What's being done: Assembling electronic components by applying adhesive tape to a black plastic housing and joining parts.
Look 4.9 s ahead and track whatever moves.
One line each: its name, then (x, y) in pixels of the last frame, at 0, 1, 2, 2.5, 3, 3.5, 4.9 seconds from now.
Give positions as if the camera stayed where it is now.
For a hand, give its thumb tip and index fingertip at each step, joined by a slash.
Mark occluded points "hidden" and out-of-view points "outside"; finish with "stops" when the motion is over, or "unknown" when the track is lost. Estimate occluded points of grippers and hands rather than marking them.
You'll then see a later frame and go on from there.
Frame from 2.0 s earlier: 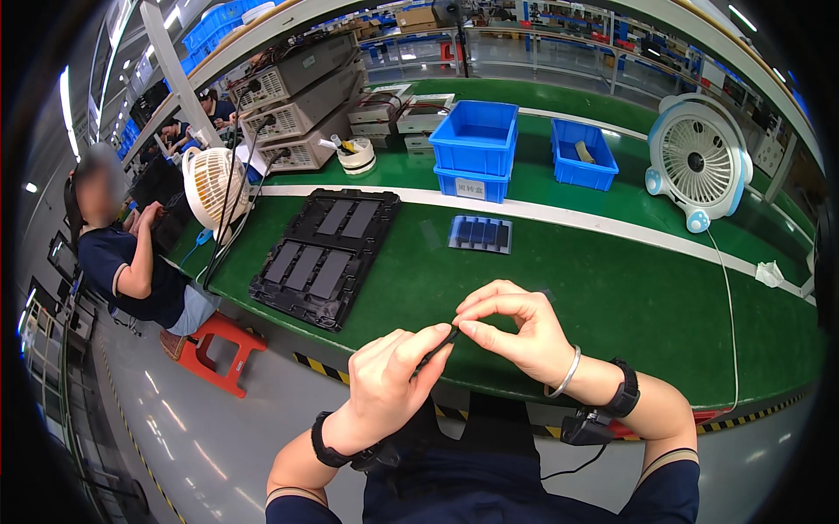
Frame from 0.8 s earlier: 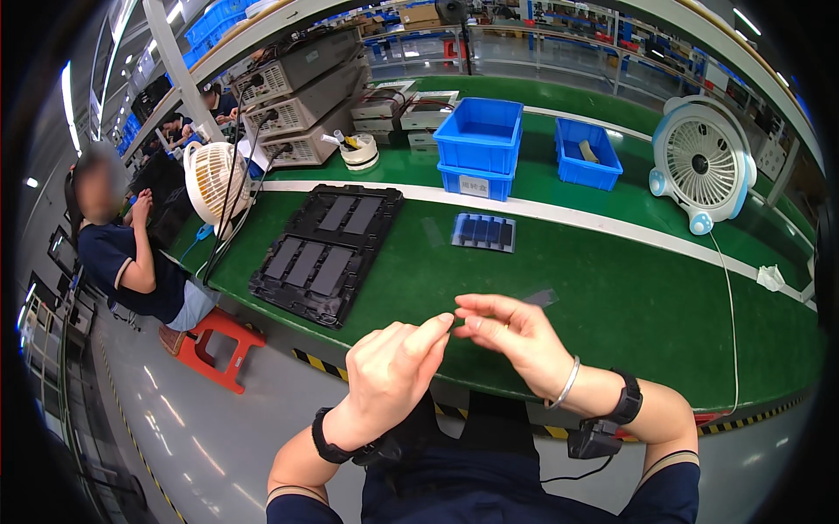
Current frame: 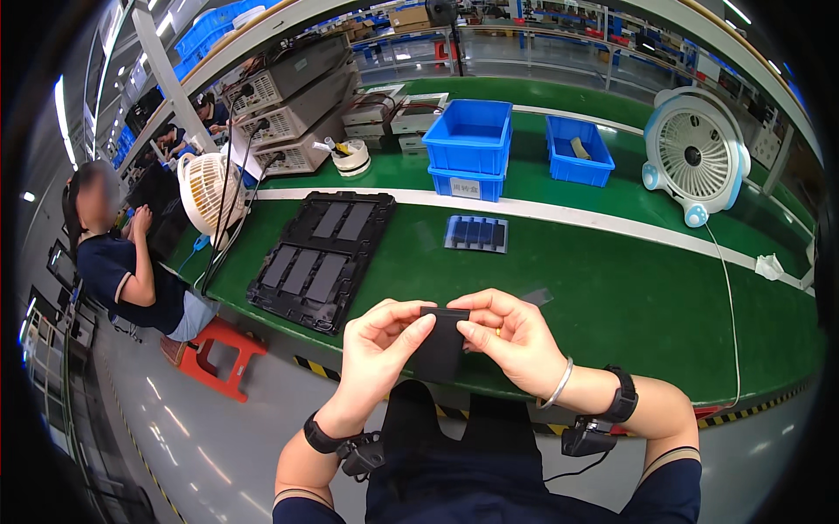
flat black battery cell: (439, 343) (433, 329) (311, 213) stops
black adhesive tape on clear film: (535, 297) hidden (473, 344) (444, 346) (440, 349) (462, 318) (482, 322)
translucent blue tape liner: hidden hidden hidden hidden hidden (424, 287) (421, 251)
left hand: (430, 323)/(428, 299) (430, 330)/(431, 308) (298, 219)/(296, 214) (348, 239)/(349, 220) (431, 332)/(436, 319) (410, 280)/(406, 275) (349, 211)/(340, 220)
right hand: (463, 326)/(452, 307) (458, 322)/(458, 293) (494, 382)/(493, 343) (457, 348)/(459, 346) (451, 339)/(442, 338) (470, 303)/(465, 308) (484, 303)/(477, 285)

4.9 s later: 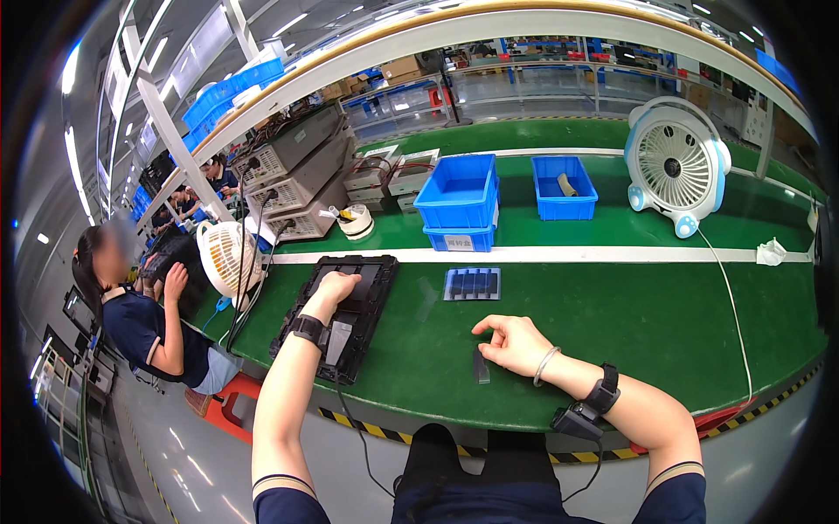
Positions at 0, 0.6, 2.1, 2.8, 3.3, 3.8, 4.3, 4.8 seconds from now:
flat black battery cell: (366, 280) (361, 284) (413, 371) (413, 363) (412, 373) (415, 368) stops
thin black plastic end cap: hidden hidden hidden (428, 332) (425, 349) (432, 339) (440, 344) (435, 339)
left hand: (360, 275)/(352, 283) (362, 292)/(356, 286) (423, 364)/(423, 359) (392, 345)/(407, 340) (403, 355)/(409, 347) (427, 364)/(421, 331) (434, 372)/(427, 337) (425, 365)/(417, 335)
right hand: (485, 350)/(479, 334) (482, 326)/(479, 328) (433, 368)/(432, 357) (442, 348)/(438, 326) (439, 363)/(435, 345) (443, 346)/(445, 342) (443, 348)/(448, 349) (447, 361)/(448, 342)

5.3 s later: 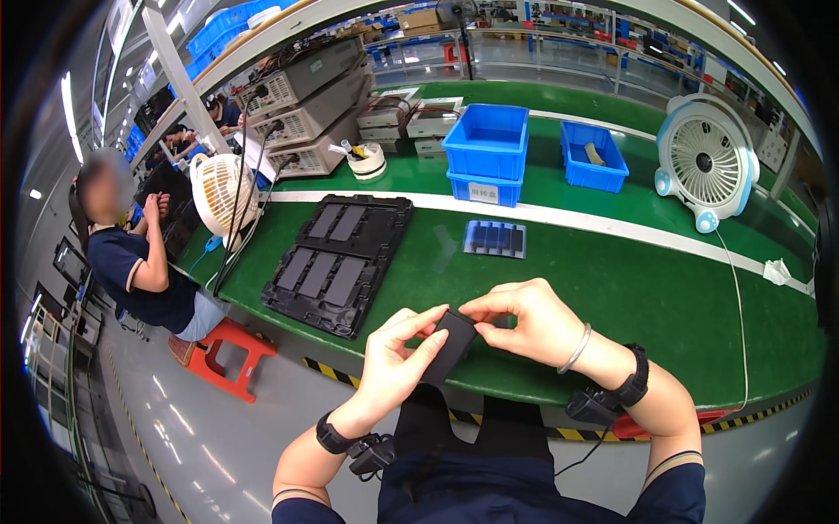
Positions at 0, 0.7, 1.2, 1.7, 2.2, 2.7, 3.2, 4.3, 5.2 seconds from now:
flat black battery cell: (447, 347) (459, 344) (459, 338) (457, 341) (463, 336) stops
thin black plastic end cap: (463, 316) (471, 318) (487, 274) (467, 295) (479, 277) (456, 316) (459, 316) (466, 299) (468, 302)
left hand: (444, 336)/(446, 306) (451, 338)/(458, 309) (449, 332)/(443, 305) (444, 331)/(446, 319) (449, 332)/(450, 313) (449, 332)/(451, 311) (451, 332)/(453, 311) (456, 316)/(460, 293) (454, 323)/(452, 297)
right hand: (482, 326)/(464, 309) (490, 333)/(483, 320) (504, 286)/(504, 278) (474, 324)/(468, 316) (487, 292)/(488, 280) (473, 321)/(469, 309) (470, 317)/(470, 310) (476, 309)/(481, 288) (475, 314)/(465, 297)

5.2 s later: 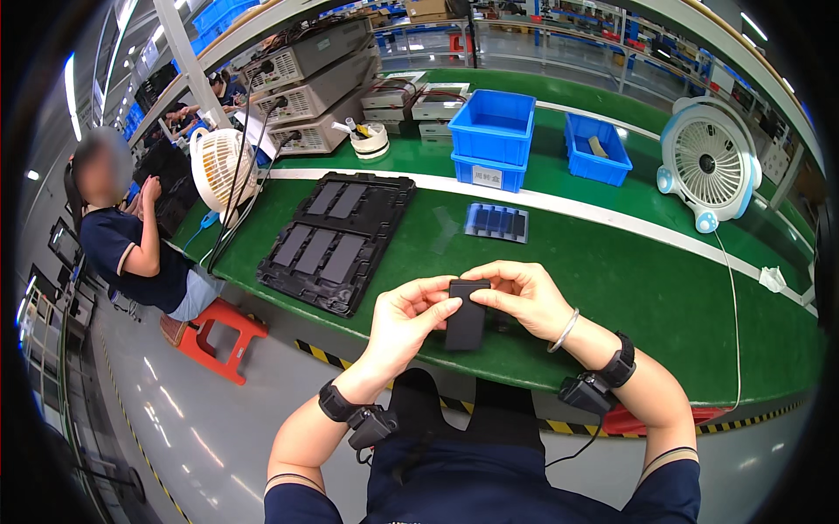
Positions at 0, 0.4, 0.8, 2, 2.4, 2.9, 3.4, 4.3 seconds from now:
flat black battery cell: (467, 316) (462, 313) (464, 310) (460, 329) (466, 321) (469, 320) (465, 327) (450, 325)
thin black plastic end cap: (469, 283) (468, 276) (470, 272) (465, 300) (471, 289) (472, 286) (470, 292) (459, 287)
left hand: (454, 304)/(453, 278) (453, 301)/(450, 274) (459, 302)/(451, 268) (441, 301)/(443, 296) (455, 311)/(454, 285) (456, 318)/(462, 287) (453, 325)/(458, 295) (418, 327)/(460, 314)
right hand: (475, 295)/(466, 278) (472, 297)/(465, 277) (477, 291)/(473, 272) (467, 319)/(472, 303) (473, 305)/(477, 290) (475, 301)/(471, 280) (468, 307)/(464, 290) (491, 298)/(486, 264)

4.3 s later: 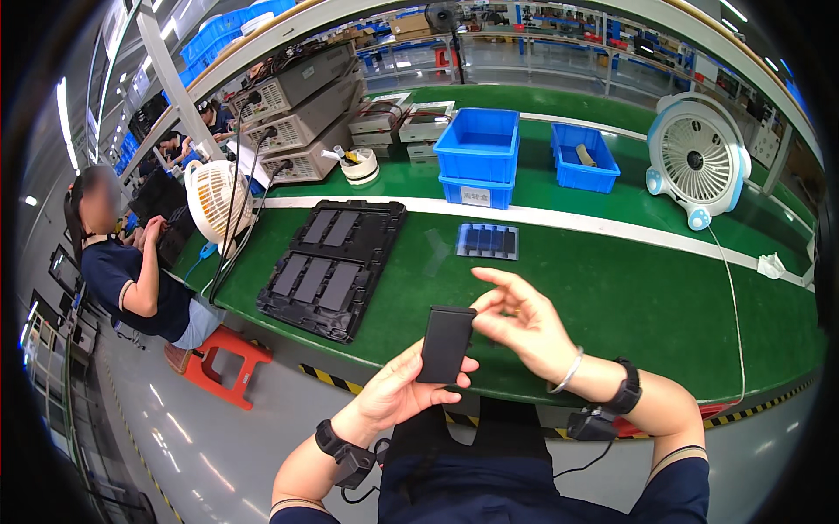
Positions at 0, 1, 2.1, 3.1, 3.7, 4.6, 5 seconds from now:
flat black battery cell: (446, 346) (459, 340) (459, 339) (459, 336) (461, 328) (454, 323) (449, 318)
black adhesive tape on clear film: hidden (494, 345) (494, 345) (495, 343) (451, 294) stops
left hand: (414, 350)/(455, 335) (442, 363)/(465, 343) (441, 362)/(465, 341) (443, 358)/(466, 338) (432, 361)/(380, 282) (443, 324)/(437, 303) (443, 325)/(437, 311)
right hand: (484, 318)/(477, 285) (519, 388)/(506, 365) (520, 387)/(507, 363) (523, 354)/(514, 341) (464, 312)/(460, 300) (467, 338)/(463, 288) (472, 344)/(465, 290)

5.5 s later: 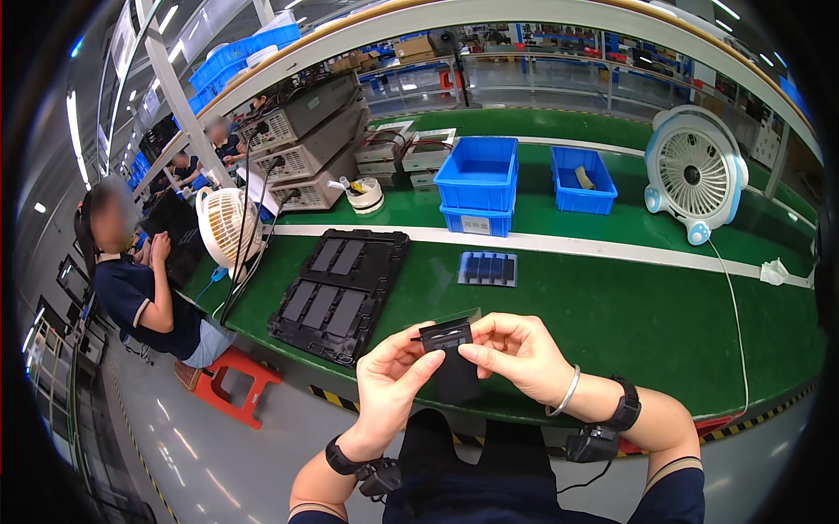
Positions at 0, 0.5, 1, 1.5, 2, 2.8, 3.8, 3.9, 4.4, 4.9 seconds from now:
flat black battery cell: (454, 365) (457, 365) (457, 363) (459, 360) (459, 362) (452, 370) (440, 366) (439, 366) (428, 371) (431, 371)
black adhesive tape on clear film: (447, 329) (470, 341) (470, 337) (473, 335) (474, 335) (469, 343) (452, 343) (451, 345) (438, 345) (446, 346)
left hand: (441, 358)/(438, 335) (464, 364)/(462, 339) (463, 362)/(460, 336) (465, 361)/(463, 336) (464, 367)/(463, 346) (447, 359)/(449, 338) (436, 354)/(434, 337) (434, 355)/(432, 339) (414, 352)/(413, 334) (421, 354)/(420, 335)
right hand: (464, 354)/(458, 347) (458, 374)/(468, 355) (468, 363)/(471, 351) (472, 358)/(472, 348) (470, 360)/(474, 354) (489, 312)/(478, 305) (469, 358)/(452, 334) (467, 363)/(447, 335) (489, 357)/(470, 347) (478, 334)/(466, 343)

